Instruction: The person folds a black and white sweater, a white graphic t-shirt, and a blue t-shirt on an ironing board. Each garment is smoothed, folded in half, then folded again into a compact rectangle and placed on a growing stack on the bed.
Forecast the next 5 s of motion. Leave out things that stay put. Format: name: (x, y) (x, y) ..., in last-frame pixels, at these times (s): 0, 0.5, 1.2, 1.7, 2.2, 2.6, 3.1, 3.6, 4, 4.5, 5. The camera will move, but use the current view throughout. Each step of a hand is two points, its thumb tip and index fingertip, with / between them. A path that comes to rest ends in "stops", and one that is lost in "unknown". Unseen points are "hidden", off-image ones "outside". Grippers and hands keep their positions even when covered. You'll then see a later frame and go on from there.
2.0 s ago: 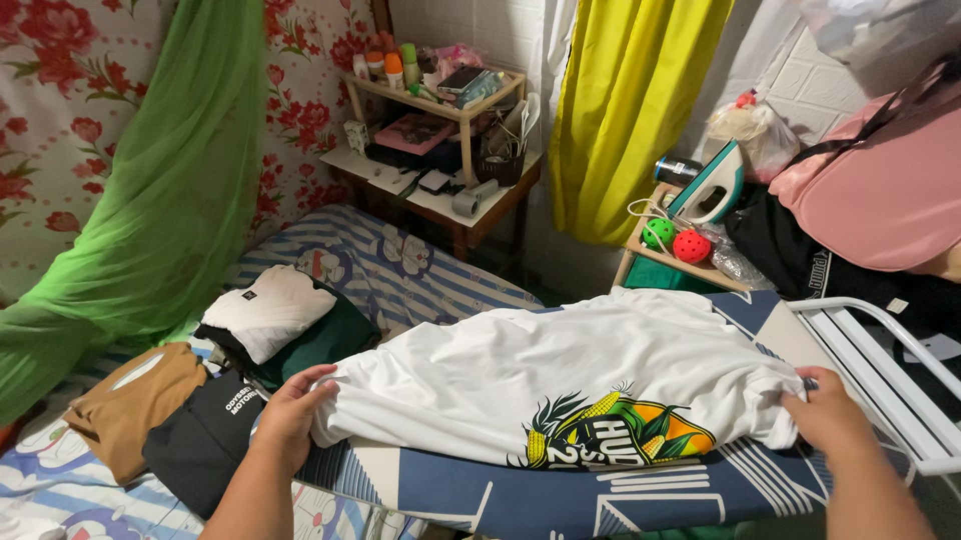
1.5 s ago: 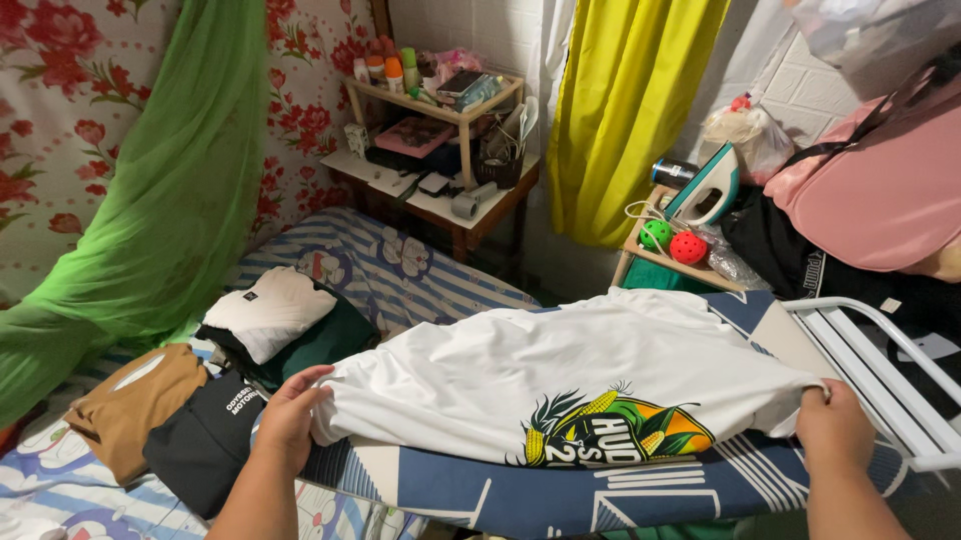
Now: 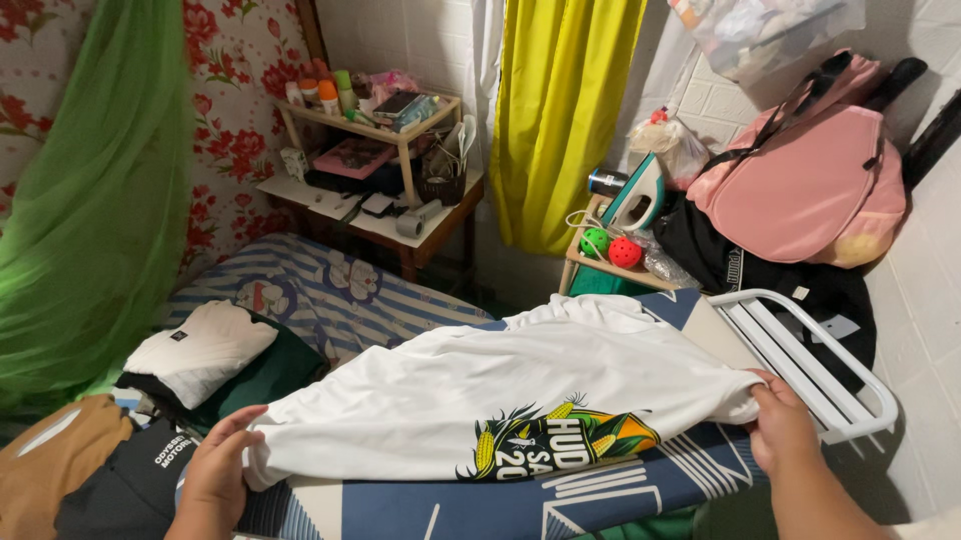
white graphic t-shirt: (514, 395) (511, 286) (508, 362) (508, 363) (509, 361) (509, 358) (474, 283) (504, 383) (501, 397) (506, 409) (500, 407)
left hand: (261, 430)/(267, 409) (189, 259)/(190, 243) (261, 430)/(266, 419) (258, 439)/(267, 422) (255, 453)/(264, 432) (236, 422)/(245, 418) (180, 261)/(186, 254) (206, 455)/(213, 452) (209, 484)/(211, 484) (215, 506)/(209, 498) (202, 522)/(197, 526)
right hand: (756, 382)/(746, 371) (834, 210)/(831, 178) (719, 372)/(725, 376) (728, 369)/(723, 367) (737, 380)/(736, 381) (741, 354)/(738, 365) (801, 190)/(795, 196) (753, 392)/(759, 403) (754, 408)/(768, 418) (782, 420)/(771, 413) (619, 364)/(627, 334)

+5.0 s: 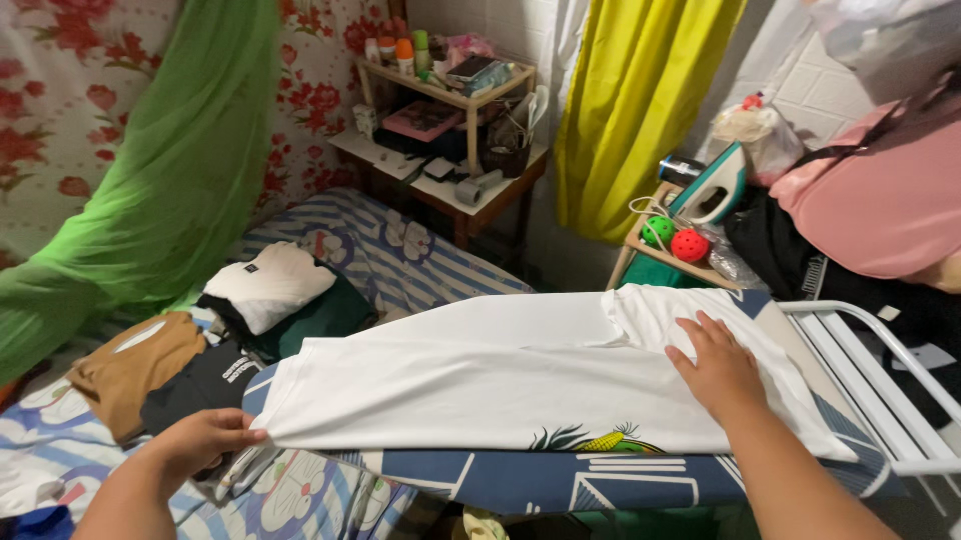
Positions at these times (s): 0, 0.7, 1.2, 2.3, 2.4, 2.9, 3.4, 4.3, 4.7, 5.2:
white graphic t-shirt: (544, 378) (541, 382) (540, 376) (518, 368) (519, 373) (526, 373) (524, 384) (530, 382) (531, 372) (527, 363)
left hand: (260, 437)/(256, 440) (395, 368)/(397, 345) (389, 367)/(361, 331) (691, 367)/(718, 367) (668, 398)/(703, 396) (653, 430)/(667, 391) (505, 352)/(503, 318) (345, 363)/(329, 358) (355, 302)/(343, 286) (331, 267)/(350, 247)
right hand: (671, 354)/(684, 325) (589, 389)/(600, 344) (690, 368)/(720, 336) (722, 387)/(728, 367) (742, 382)/(745, 367) (735, 363)/(754, 337) (650, 323)/(657, 317) (667, 288)/(689, 291) (680, 282)/(674, 276) (700, 281)/(685, 270)

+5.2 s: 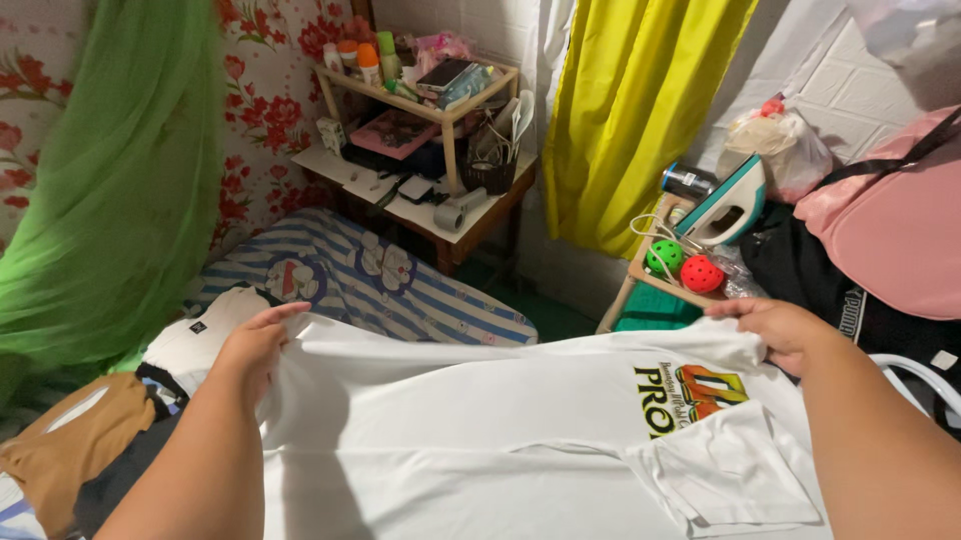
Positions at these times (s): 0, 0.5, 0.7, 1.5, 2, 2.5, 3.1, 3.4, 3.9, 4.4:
white graphic t-shirt: (526, 442) (530, 449) (523, 440) (518, 478) (528, 492) (524, 495) (529, 497) (514, 485) (525, 489) (533, 496)
left hand: (284, 338)/(308, 310) (295, 326)/(300, 311) (275, 313)/(264, 283) (254, 479)/(264, 457) outside/(222, 528) (567, 486)/(576, 453) (689, 505)/(723, 476) (664, 527)/(674, 477) (388, 440)/(375, 406) (376, 444)/(356, 404)
right hand: (728, 327)/(709, 313) (727, 325)/(708, 323) (752, 288)/(744, 279) (732, 391)/(757, 380) (847, 425)/(834, 407) (816, 488)/(793, 472) (850, 493)/(829, 460) (796, 449)/(786, 420) (788, 391)/(780, 377) (796, 370)/(804, 365)

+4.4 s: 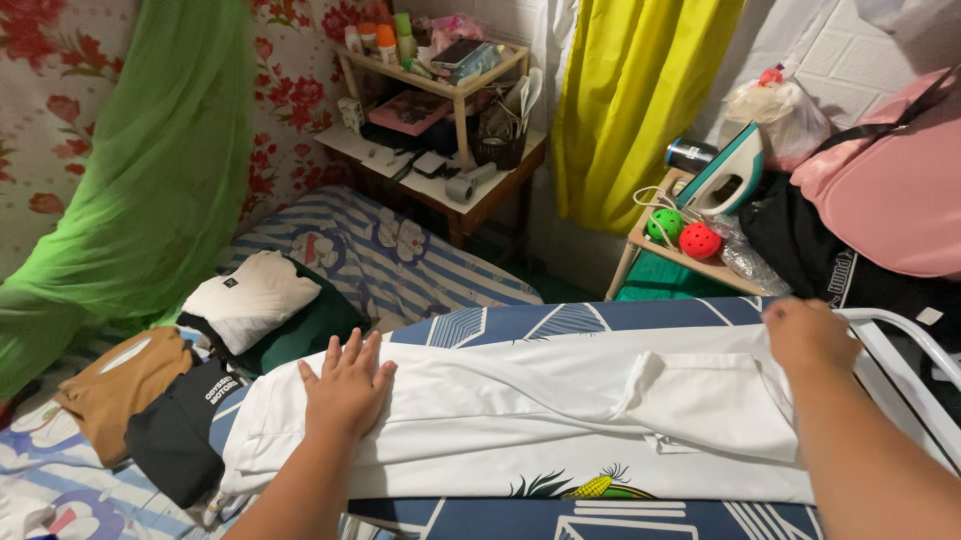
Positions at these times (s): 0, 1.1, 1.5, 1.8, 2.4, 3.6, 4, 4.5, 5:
white graphic t-shirt: (526, 415) (531, 416) (528, 415) (550, 417) (495, 416) (494, 410) (486, 410) (491, 410) (496, 411)
left hand: (390, 365)/(373, 333) (352, 385)/(327, 348) (311, 417)/(266, 388) (317, 430)/(266, 383) (263, 376)/(268, 382) (285, 411)/(271, 409) (290, 389)/(262, 345) (326, 427)/(295, 358) (289, 389)/(268, 386)
right hand: (768, 313)/(776, 310) (677, 368)/(689, 324) (582, 399)/(586, 351) (478, 413)/(490, 361) (476, 411)/(489, 367) (487, 404)/(498, 377) (484, 407)/(501, 371) (474, 408)/(511, 362) (473, 409)/(511, 362)

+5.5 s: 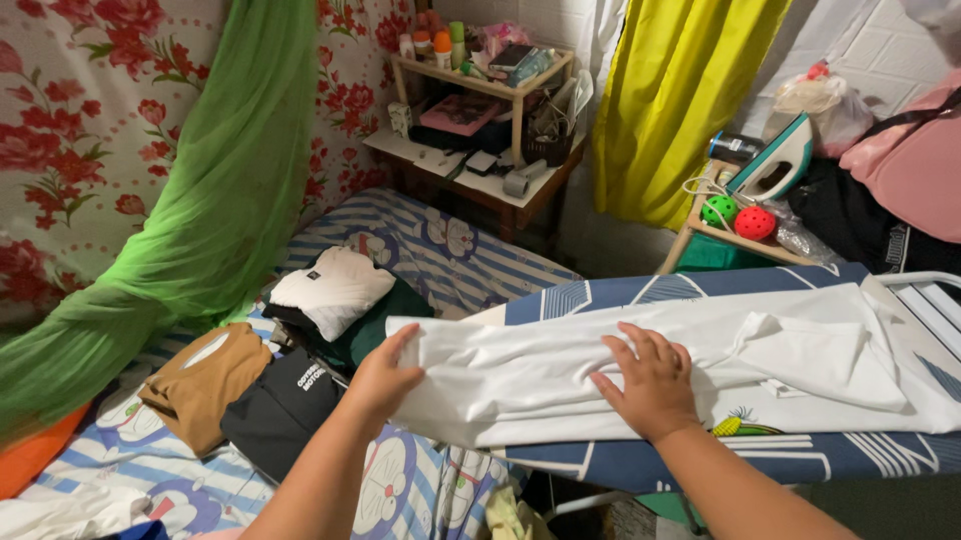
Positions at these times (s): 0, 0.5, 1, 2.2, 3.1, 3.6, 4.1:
white graphic t-shirt: (631, 372) (705, 374) (739, 370) (737, 370) (701, 377) (722, 374) (726, 371)
left hand: (422, 373)/(420, 321) (536, 362)/(520, 303) (583, 386)/(574, 343) (564, 381)/(562, 333) (611, 373)/(580, 287) (688, 373)/(683, 340) (724, 410)/(712, 355)
right hand: (598, 379)/(609, 340) (543, 377)/(544, 328) (683, 377)/(669, 322) (623, 387)/(629, 345) (611, 353)/(614, 296) (778, 362)/(775, 345) (765, 348)/(768, 310)

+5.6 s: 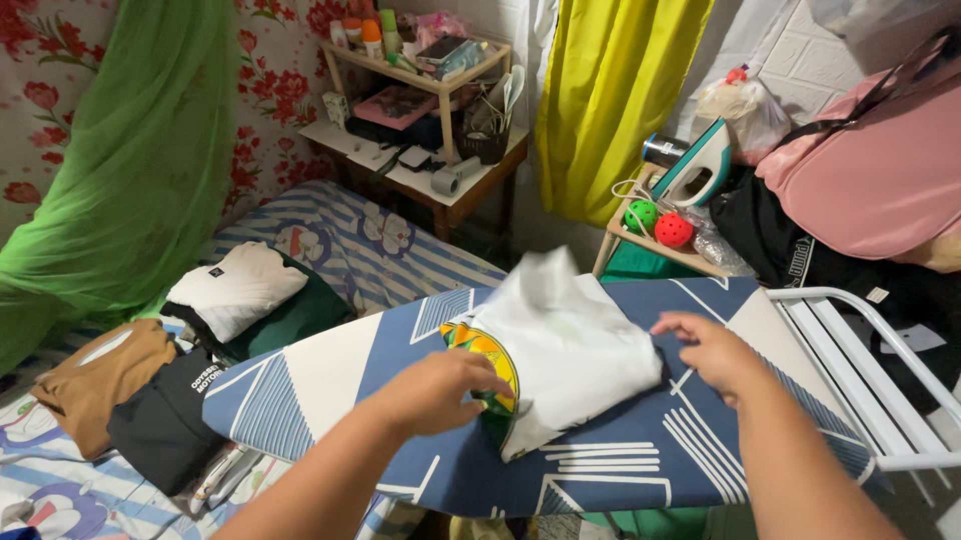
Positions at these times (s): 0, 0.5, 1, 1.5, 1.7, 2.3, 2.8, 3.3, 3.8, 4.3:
white graphic t-shirt: (553, 357) (558, 361) (571, 370) (567, 374) (568, 371) (534, 335) (265, 214) (234, 283) (252, 305) (245, 298)
left hand: (473, 413)/(507, 399) (504, 337)/(500, 322) (570, 278)/(593, 240) (581, 285)/(562, 287) (586, 284)/(578, 279) (525, 257)/(527, 251) (207, 222)/(193, 211) (175, 277)/(166, 274) (209, 323)/(185, 324) (214, 309)/(210, 319)
right hand: (674, 355)/(656, 331) (630, 365)/(647, 348) (646, 382)/(661, 370) (643, 381)/(659, 370) (645, 378)/(660, 373) (626, 315)/(620, 298) (332, 171)/(323, 164) (243, 204)/(244, 191) (292, 289)/(295, 272) (281, 288)/(298, 263)

